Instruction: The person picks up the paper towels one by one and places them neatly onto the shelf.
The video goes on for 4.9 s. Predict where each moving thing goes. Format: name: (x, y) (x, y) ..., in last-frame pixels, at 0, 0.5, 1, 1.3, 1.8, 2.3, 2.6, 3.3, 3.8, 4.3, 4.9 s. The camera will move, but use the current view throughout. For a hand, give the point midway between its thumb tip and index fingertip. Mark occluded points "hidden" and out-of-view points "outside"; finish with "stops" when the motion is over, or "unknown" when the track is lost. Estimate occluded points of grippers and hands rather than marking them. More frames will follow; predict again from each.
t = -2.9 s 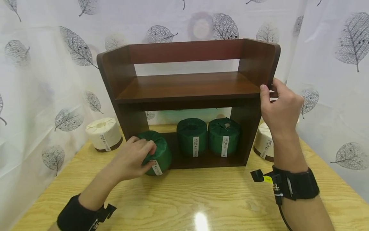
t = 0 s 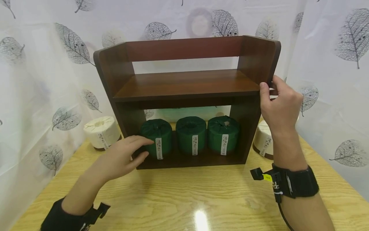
cream wrapped paper roll with brown band: (102, 133) (102, 133) (102, 133) (102, 133) (103, 133) (101, 134) (100, 135) (100, 139) (100, 130) (95, 123) (84, 115)
left hand: (150, 150) (111, 133) (98, 125) (102, 130) (110, 140) (105, 138) (101, 139) (101, 136) (104, 130) (101, 127) (90, 120)

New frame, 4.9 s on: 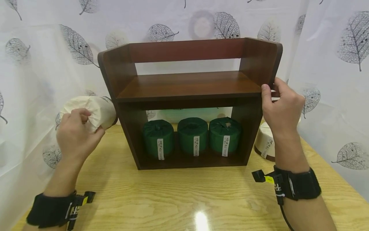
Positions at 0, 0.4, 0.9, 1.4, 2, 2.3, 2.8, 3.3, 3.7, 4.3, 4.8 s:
cream wrapped paper roll with brown band: (88, 115) (77, 109) (57, 99) (48, 92) (57, 90) (71, 90) (90, 87) (104, 75) (136, 67) (136, 62) (139, 60)
left hand: (93, 120) (80, 115) (64, 116) (55, 119) (72, 125) (82, 127) (99, 119) (115, 98) (138, 87) (145, 69) (146, 61)

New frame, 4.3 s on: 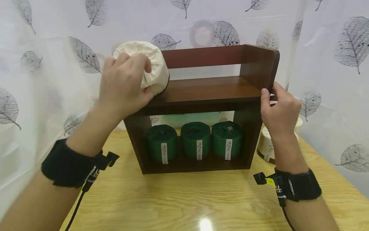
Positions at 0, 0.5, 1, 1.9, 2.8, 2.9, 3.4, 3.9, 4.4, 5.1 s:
cream wrapped paper roll with brown band: (141, 70) (144, 68) (145, 69) (149, 72) stops
left hand: (150, 76) (150, 69) (151, 62) (149, 60) (130, 70) (128, 70) (121, 70) (111, 76) (114, 96) (123, 108)

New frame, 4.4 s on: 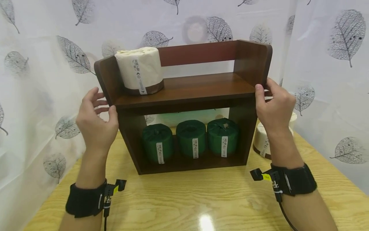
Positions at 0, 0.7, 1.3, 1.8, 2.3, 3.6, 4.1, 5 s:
cream wrapped paper roll with brown band: (269, 141) (269, 141) (269, 141) (269, 141) hidden (271, 140) (270, 139) (270, 118)
left hand: (104, 96) (114, 109) (117, 116) stops
right hand: (260, 83) (257, 82) (257, 101) (254, 116) unknown

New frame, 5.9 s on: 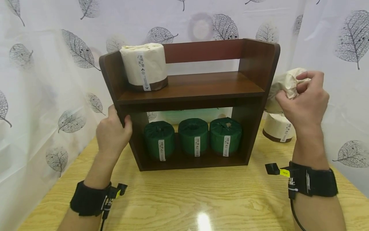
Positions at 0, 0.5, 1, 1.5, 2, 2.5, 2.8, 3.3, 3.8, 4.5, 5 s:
cream wrapped paper roll with brown band: (285, 92) (304, 78) (320, 69) (327, 60) (287, 68) (243, 82) (239, 79) (228, 65) (213, 63) (200, 68) (191, 66)
right hand: (292, 82) (308, 77) (317, 80) (326, 85) (279, 101) (244, 107) (243, 103) (230, 82) (211, 67) (191, 51) (181, 49)

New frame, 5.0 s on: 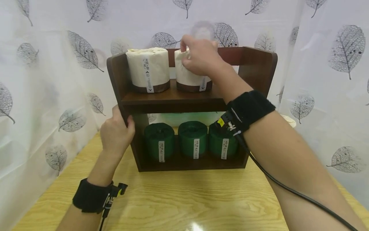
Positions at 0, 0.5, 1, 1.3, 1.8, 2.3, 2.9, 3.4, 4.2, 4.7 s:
right hand: (185, 53) (178, 53) (187, 52) (190, 54) (191, 51) (210, 43) (267, 60) (289, 80) (303, 87) (292, 96)

